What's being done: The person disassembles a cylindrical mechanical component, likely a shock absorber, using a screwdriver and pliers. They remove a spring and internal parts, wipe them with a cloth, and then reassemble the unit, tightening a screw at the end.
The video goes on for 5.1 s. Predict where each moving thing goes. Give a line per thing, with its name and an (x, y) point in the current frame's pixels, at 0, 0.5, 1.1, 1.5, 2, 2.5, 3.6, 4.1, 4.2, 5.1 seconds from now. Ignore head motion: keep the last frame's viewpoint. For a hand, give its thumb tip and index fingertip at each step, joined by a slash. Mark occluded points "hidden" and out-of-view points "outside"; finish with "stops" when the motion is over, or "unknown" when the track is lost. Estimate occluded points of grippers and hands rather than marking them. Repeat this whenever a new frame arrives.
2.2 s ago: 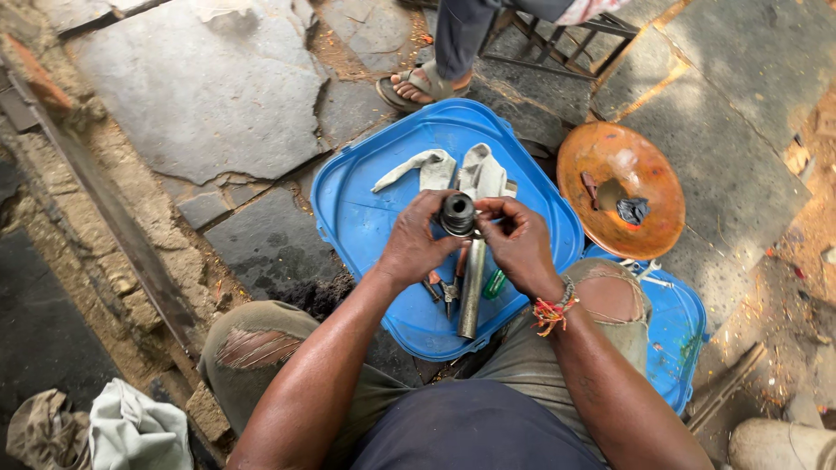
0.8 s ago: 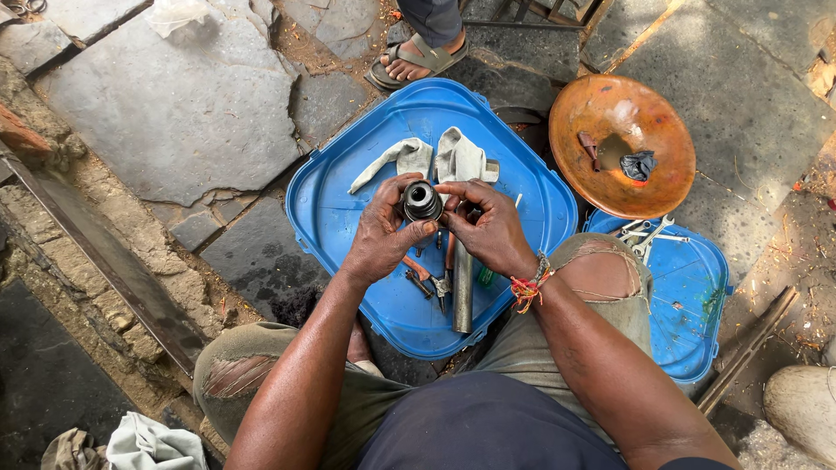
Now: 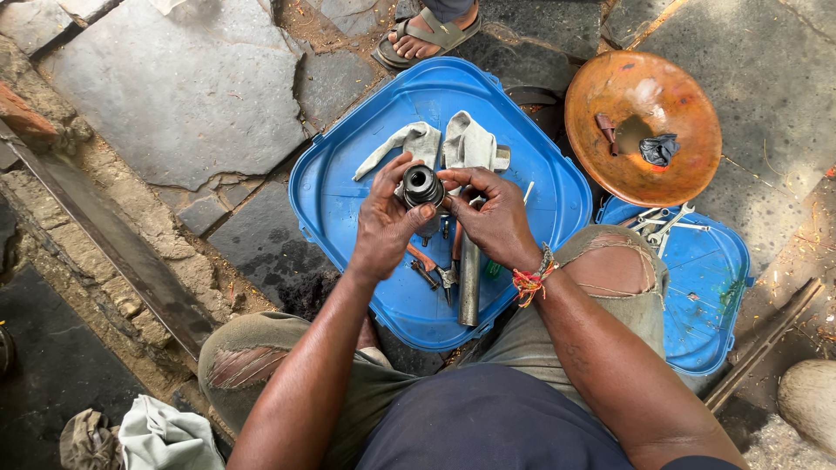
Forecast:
metal cylinder with black rubber boot: (423, 191) (423, 194) (425, 189) (428, 189) (424, 192) (428, 191) (425, 197) (420, 201) (420, 201) (417, 221)
left hand: (433, 208)/(421, 163) (414, 213)/(416, 161) (410, 203)/(408, 155) (408, 201)/(415, 161) (405, 202)/(418, 169) (410, 201)/(417, 164) (404, 198)/(409, 181) (396, 189)/(405, 187) (399, 193)/(405, 188) (396, 211)/(405, 199)
right hand: (443, 201)/(439, 177) (442, 202)/(439, 180) (441, 197)/(442, 179) (446, 195)/(447, 180) (442, 201)/(443, 181) (445, 198)/(445, 181) (438, 201)/(445, 189) (439, 201)/(441, 188) (436, 203)/(439, 189) (430, 218)/(431, 208)

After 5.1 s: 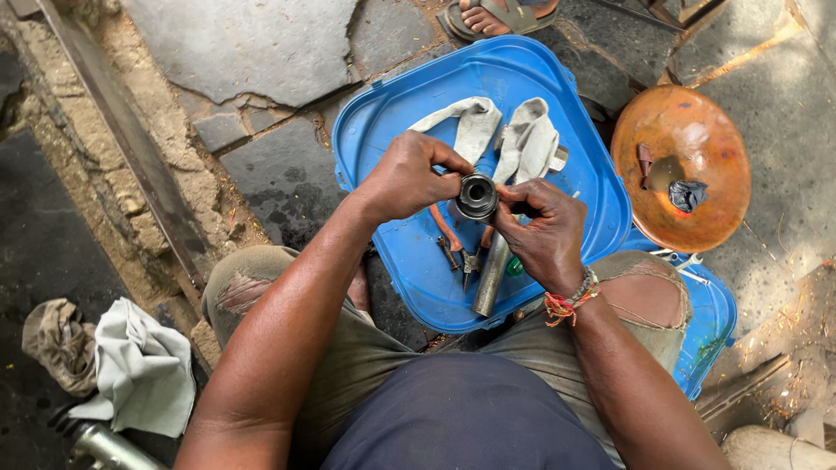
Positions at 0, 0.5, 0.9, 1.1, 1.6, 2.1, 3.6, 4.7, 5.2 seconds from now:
metal cylinder with black rubber boot: (477, 200) (473, 197) (472, 195) (469, 192) (470, 198) (468, 186) (509, 179) (519, 183) (497, 218)
left hand: (458, 184)/(469, 174) (454, 186)/(476, 164) (470, 223)/(481, 173) (471, 218)/(479, 173) (471, 224)/(480, 172) (466, 208)/(475, 160) (519, 207)/(516, 158) (524, 183)/(506, 108) (517, 227)/(514, 129)
right hand: (493, 201)/(497, 191) (494, 194)/(497, 191) (491, 196)/(492, 187) (488, 199)/(488, 186) (495, 192)/(486, 184) (487, 191)/(480, 178) (484, 221)/(487, 188) (491, 228)/(491, 208) (483, 268)/(473, 241)

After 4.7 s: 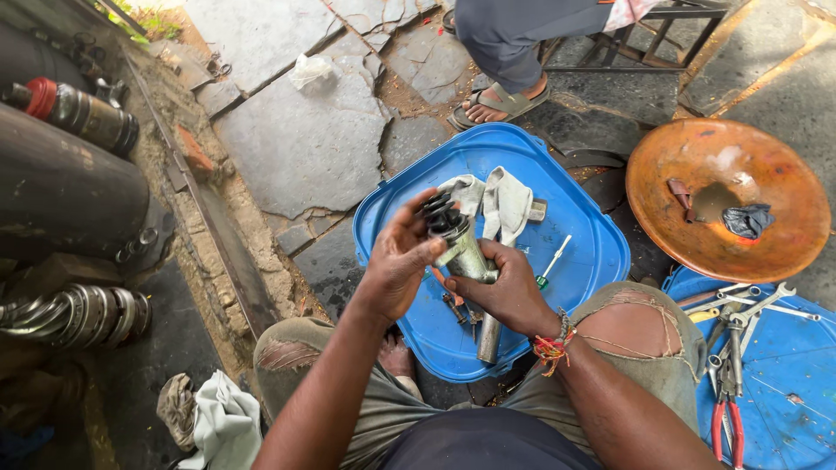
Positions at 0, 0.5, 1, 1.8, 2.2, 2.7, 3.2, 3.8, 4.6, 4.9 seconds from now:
metal cylinder with black rubber boot: (458, 243) (440, 273) (429, 311) (402, 373) (400, 389) (396, 391) (391, 354) (397, 322) (399, 334) (405, 337)
green-handled screwdriver: (549, 269) (549, 269) (549, 269) (549, 269) (549, 269) (549, 269) (549, 269) (549, 269) (534, 273) (494, 359)
left hand: (437, 243)/(435, 191) (430, 276)/(435, 205) (399, 312)/(409, 287) (370, 392)/(379, 348) (369, 405)/(375, 369) (372, 410)/(372, 370) (349, 363)/(334, 318) (407, 316)/(407, 298) (419, 350)/(406, 324) (426, 354)/(405, 317)
right hand: (448, 282)/(452, 267) (445, 317)/(439, 296) (443, 343)/(437, 311) (428, 398)/(420, 368) (426, 411)/(414, 377) (422, 413)/(408, 379) (406, 388)/(406, 361) (427, 364)/(422, 328) (539, 280)/(541, 261) (509, 378)/(499, 349)

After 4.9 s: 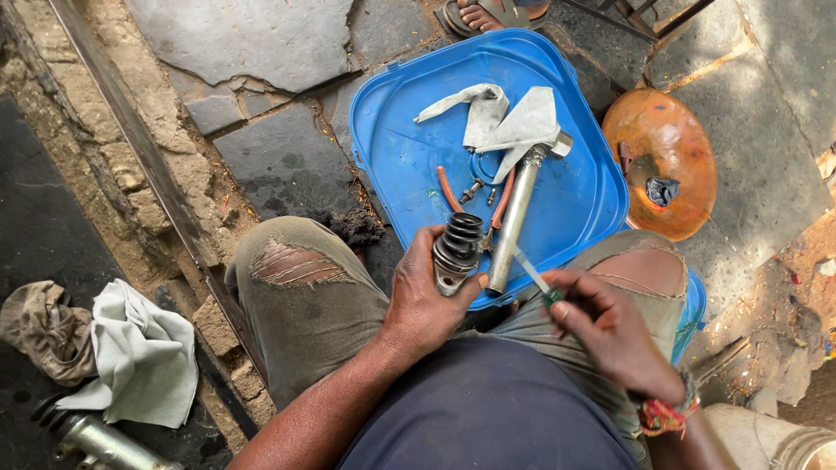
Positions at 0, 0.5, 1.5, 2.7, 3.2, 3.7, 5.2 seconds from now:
metal cylinder with black rubber boot: (456, 258) (436, 289) (447, 294) (444, 301) (446, 312) (455, 298) (485, 245)
green-handled screwdriver: (545, 289) (517, 325) (505, 318) (492, 319) (517, 292) (501, 279) (518, 331)
left hand: (485, 278)/(455, 235) (462, 337)/(443, 264) (473, 346)/(455, 271) (478, 327)/(466, 286) (484, 343)/(464, 297) (451, 314)/(453, 264) (469, 218)/(481, 189)
right hand: (555, 307)/(542, 279) (522, 335)/(515, 321) (514, 326)/(502, 313) (502, 332)/(486, 312) (507, 300)/(503, 298) (479, 296)/(469, 285) (479, 309)/(477, 268)

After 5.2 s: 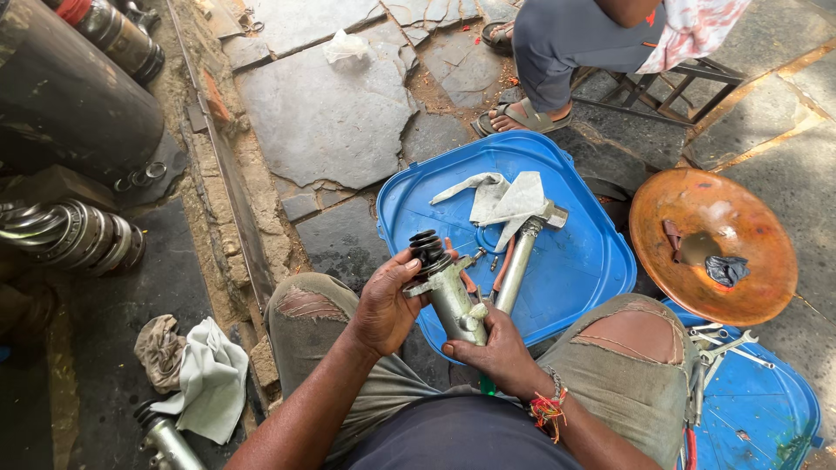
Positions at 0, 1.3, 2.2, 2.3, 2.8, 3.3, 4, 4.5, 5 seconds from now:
metal cylinder with black rubber boot: (447, 290) (393, 339) (395, 336) (396, 336) (396, 335) (395, 337) (391, 344) (398, 329) (415, 324)
green-handled screwdriver: (485, 372) (433, 342) (421, 349) (421, 348) (425, 346) (427, 346) (441, 335) hidden hidden
left hand: (415, 263)/(438, 243) (398, 347)/(404, 320) (406, 327)/(401, 315) (406, 328)/(401, 315) (405, 329)/(403, 315) (402, 333)/(405, 318) (390, 347)/(399, 327) (369, 305)/(389, 288) (390, 313)/(378, 291)
right hand: (446, 348)/(454, 315) (429, 346)/(428, 339) (421, 359)/(420, 351) (421, 357)/(420, 349) (425, 353)/(424, 349) (426, 352)/(424, 347) (440, 341)/(440, 345) (422, 373)/(409, 326) (419, 373)/(425, 336)

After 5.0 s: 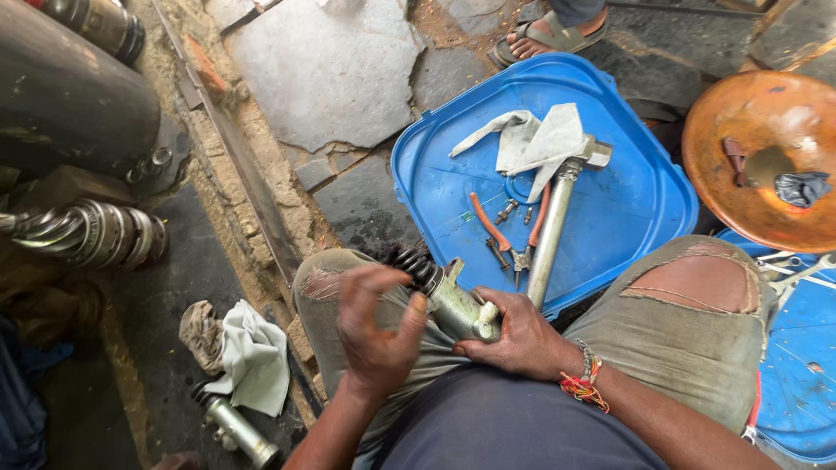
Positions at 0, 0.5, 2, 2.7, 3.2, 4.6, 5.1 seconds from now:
metal cylinder with black rubber boot: (448, 299) (444, 302) (442, 290) (446, 308) (452, 314) (465, 319) (460, 315)
green-handled screwdriver: hidden hidden hidden (483, 305) (479, 304) (554, 235) (477, 308)
left hand: (419, 293)/(404, 270) (419, 303)/(414, 287) (399, 258)/(429, 247) (423, 271)/(448, 261) (442, 283)/(458, 269) (457, 284)/(472, 276) (457, 280)/(473, 272)
right hand: (458, 352)/(460, 310) (456, 348)/(465, 308) (457, 346)/(454, 318) (482, 311)/(480, 301) (476, 311)/(475, 308) (552, 241)/(551, 246) (473, 313)/(482, 318)

